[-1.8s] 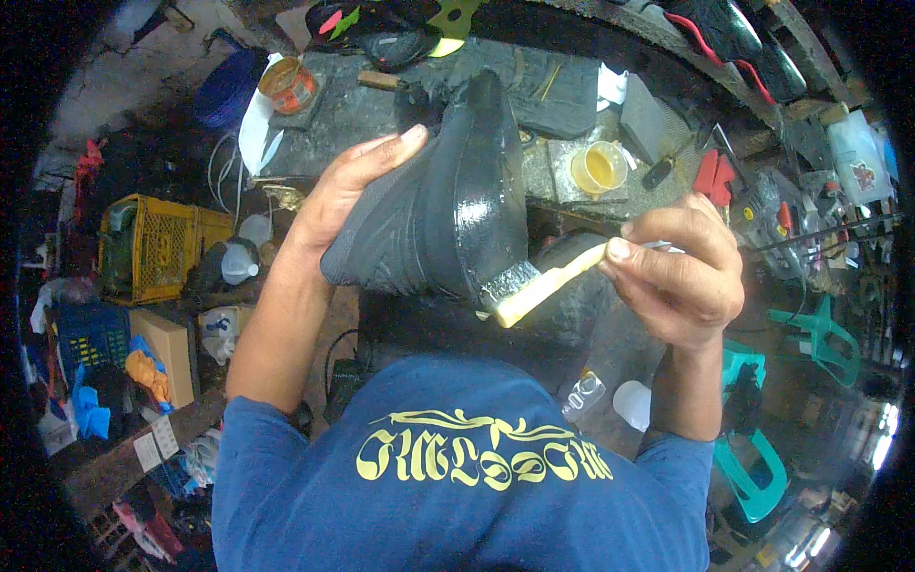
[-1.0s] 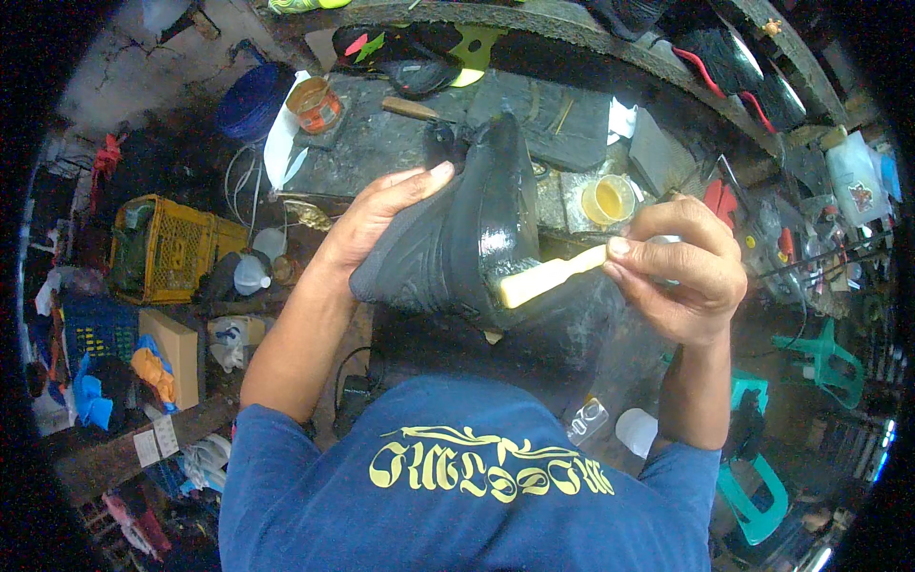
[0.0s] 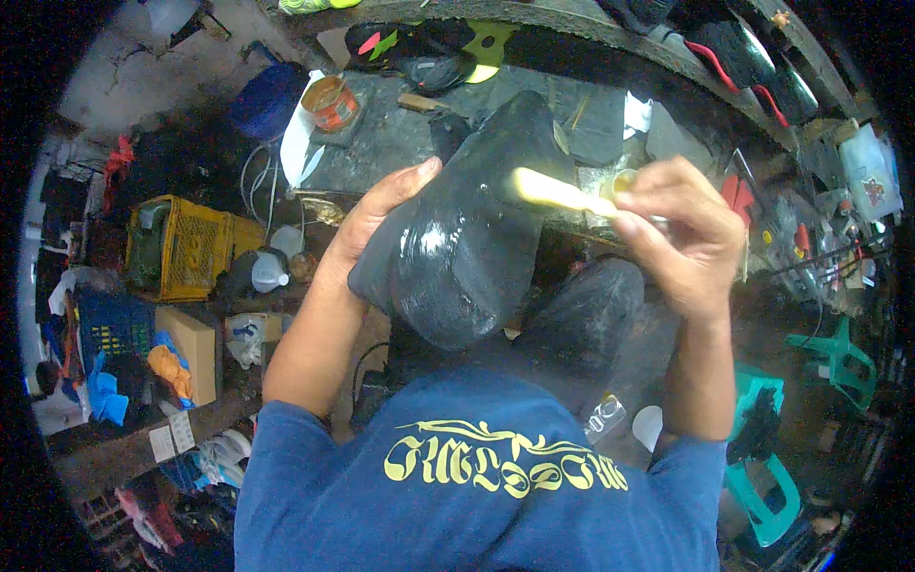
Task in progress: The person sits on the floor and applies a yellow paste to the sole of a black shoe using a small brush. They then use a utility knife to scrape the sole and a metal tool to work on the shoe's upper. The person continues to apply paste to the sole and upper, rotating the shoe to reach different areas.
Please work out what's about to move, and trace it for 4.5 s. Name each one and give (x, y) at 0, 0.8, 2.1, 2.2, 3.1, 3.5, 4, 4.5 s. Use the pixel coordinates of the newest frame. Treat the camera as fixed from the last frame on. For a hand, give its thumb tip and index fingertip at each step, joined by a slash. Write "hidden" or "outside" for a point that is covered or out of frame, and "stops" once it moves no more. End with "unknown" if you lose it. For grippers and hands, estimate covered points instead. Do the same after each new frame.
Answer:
black shoe: (465, 229) (430, 146) (354, 241) (365, 243) (430, 249) (453, 250) (448, 268) (455, 278)
yellow toothbrush: (572, 197) (660, 206) (671, 207) (662, 199) (639, 213) (654, 228) (596, 284) (600, 295)
left hand: (427, 161)/(473, 175) (358, 169)/(417, 141) (311, 235)/(370, 198) (303, 243)/(360, 205) (355, 206)/(373, 193) (380, 222)/(398, 196) (373, 270)/(379, 221) (372, 279)/(373, 230)
right hand: (611, 233)/(617, 211) (564, 278)/(588, 190) (683, 237)/(687, 222) (679, 222)/(681, 216) (669, 229)/(669, 225) (660, 275)/(657, 260) (611, 324)/(624, 309) (610, 331)/(625, 316)

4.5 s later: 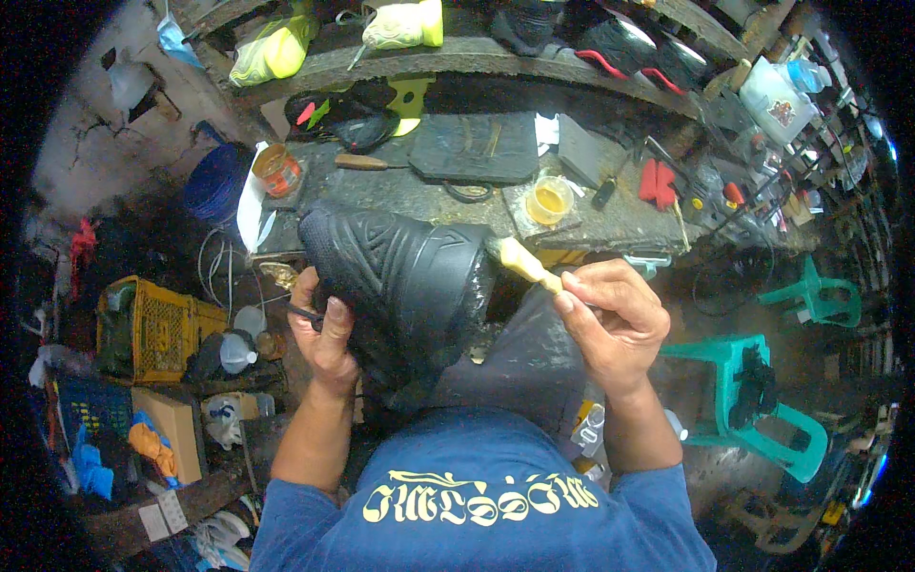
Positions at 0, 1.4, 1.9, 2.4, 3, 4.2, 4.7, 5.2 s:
black shoe: (405, 293) (411, 297) (408, 299) (411, 299) (410, 319) (401, 301) (346, 288) (360, 284)
yellow toothbrush: (535, 270) (554, 272) (542, 286) (525, 298) (504, 351) (491, 200) (578, 197) (567, 210)
left hand: (331, 301)/(327, 263) (353, 245)/(363, 237) (358, 233)/(367, 232) (366, 224)/(381, 225) (359, 234)/(386, 234) (361, 236)/(411, 234) (294, 265)/(335, 244) (315, 238)/(364, 228)
right hand: (555, 301)/(562, 282) (574, 288)/(581, 276) (566, 297)/(575, 284) (554, 305)/(559, 290) (536, 349)/(539, 335) (517, 226)/(521, 216) (602, 208)/(608, 206) (598, 214)/(604, 210)

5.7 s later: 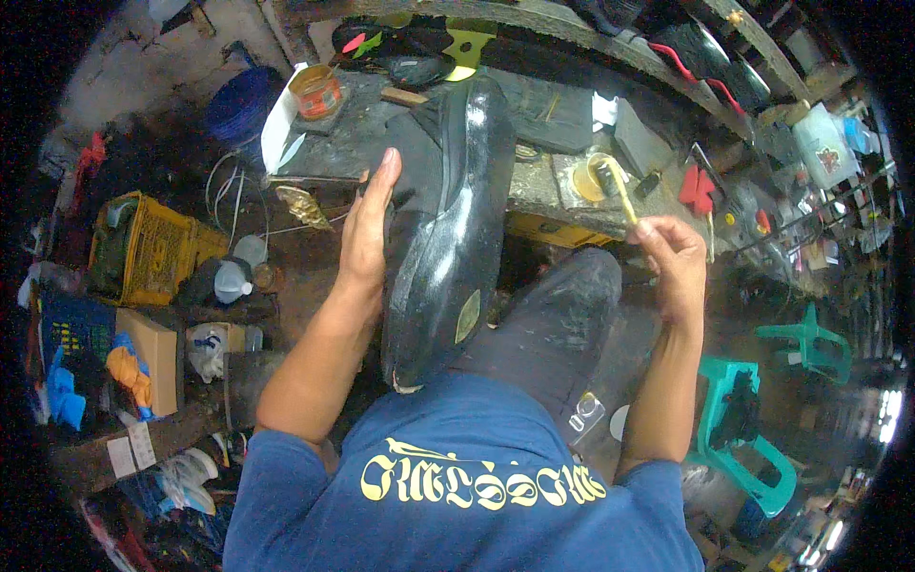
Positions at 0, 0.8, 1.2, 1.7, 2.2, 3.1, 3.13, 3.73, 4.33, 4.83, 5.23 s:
black shoe: (443, 229) (476, 251) (485, 237) (473, 224) (470, 219) (467, 221) (466, 221) (455, 200) (360, 89) (423, 192) (457, 204)
yellow toothbrush: (623, 194) (589, 240) (579, 258) (565, 274) (548, 289) (535, 311) (535, 313) (518, 344) (616, 176) (617, 197) (602, 239)
left hand: (387, 153)/(424, 156) (423, 169)/(431, 151) (419, 170)/(438, 148) (418, 162)/(404, 131) (421, 153)/(399, 127) (435, 134)/(404, 120) (434, 135)/(402, 120) (409, 122)/(389, 112) (326, 85)/(297, 84) (366, 79)/(364, 90) (402, 84)/(394, 101)
right hand: (634, 233)/(631, 231) (610, 262)/(622, 245) (601, 275)/(613, 260) (592, 288)/(603, 273) (584, 298)/(590, 284) (576, 316)/(579, 304) (576, 318)/(578, 306) (574, 327)/(578, 312) (642, 188)/(647, 189) (648, 208)/(650, 208) (628, 267)/(624, 256)

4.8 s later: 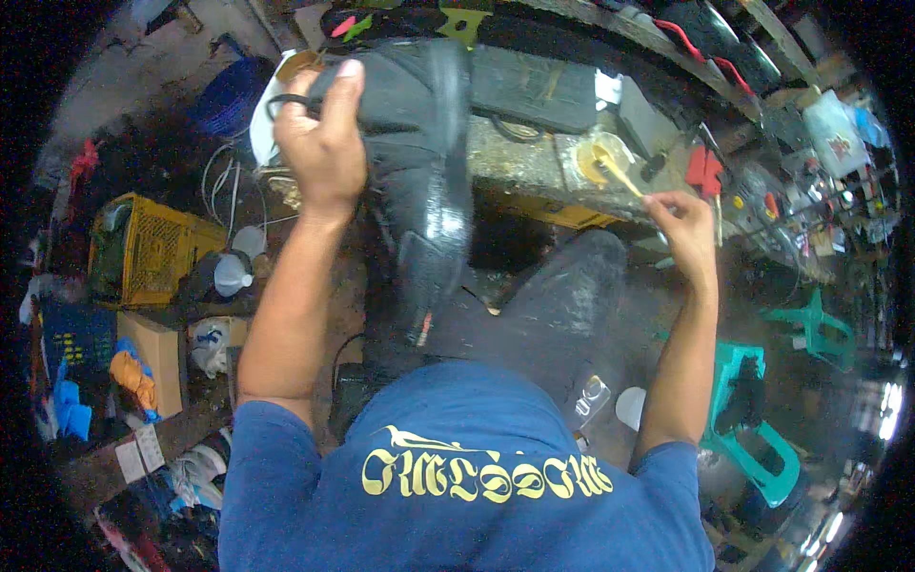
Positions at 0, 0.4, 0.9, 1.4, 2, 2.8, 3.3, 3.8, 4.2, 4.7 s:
black shoe: (417, 179) (453, 190) (486, 216) (487, 215) (480, 206) (491, 216) (488, 210) (485, 200) stops
yellow toothbrush: (623, 179) (609, 224) (575, 235) (575, 258) (572, 275) (583, 262) (575, 291) (567, 303) (598, 320) (586, 321)
left hand: (350, 62)/(350, 74) (390, 66)/(383, 84) (435, 77)/(419, 114) (439, 71)/(420, 78) (438, 61)/(413, 69) (453, 66)/(428, 62) (458, 57)/(434, 60) (439, 46)/(428, 71) (432, 47)/(407, 57) (428, 42)/(407, 58)
right hand: (655, 190)/(657, 190) (637, 254)/(632, 242) (614, 260)/(615, 241) (608, 275)/(611, 261) (604, 286)/(608, 269) (616, 275)/(618, 255) (610, 294)/(612, 275) (606, 305)/(609, 286) (611, 304)/(620, 279) (597, 305)/(607, 286)

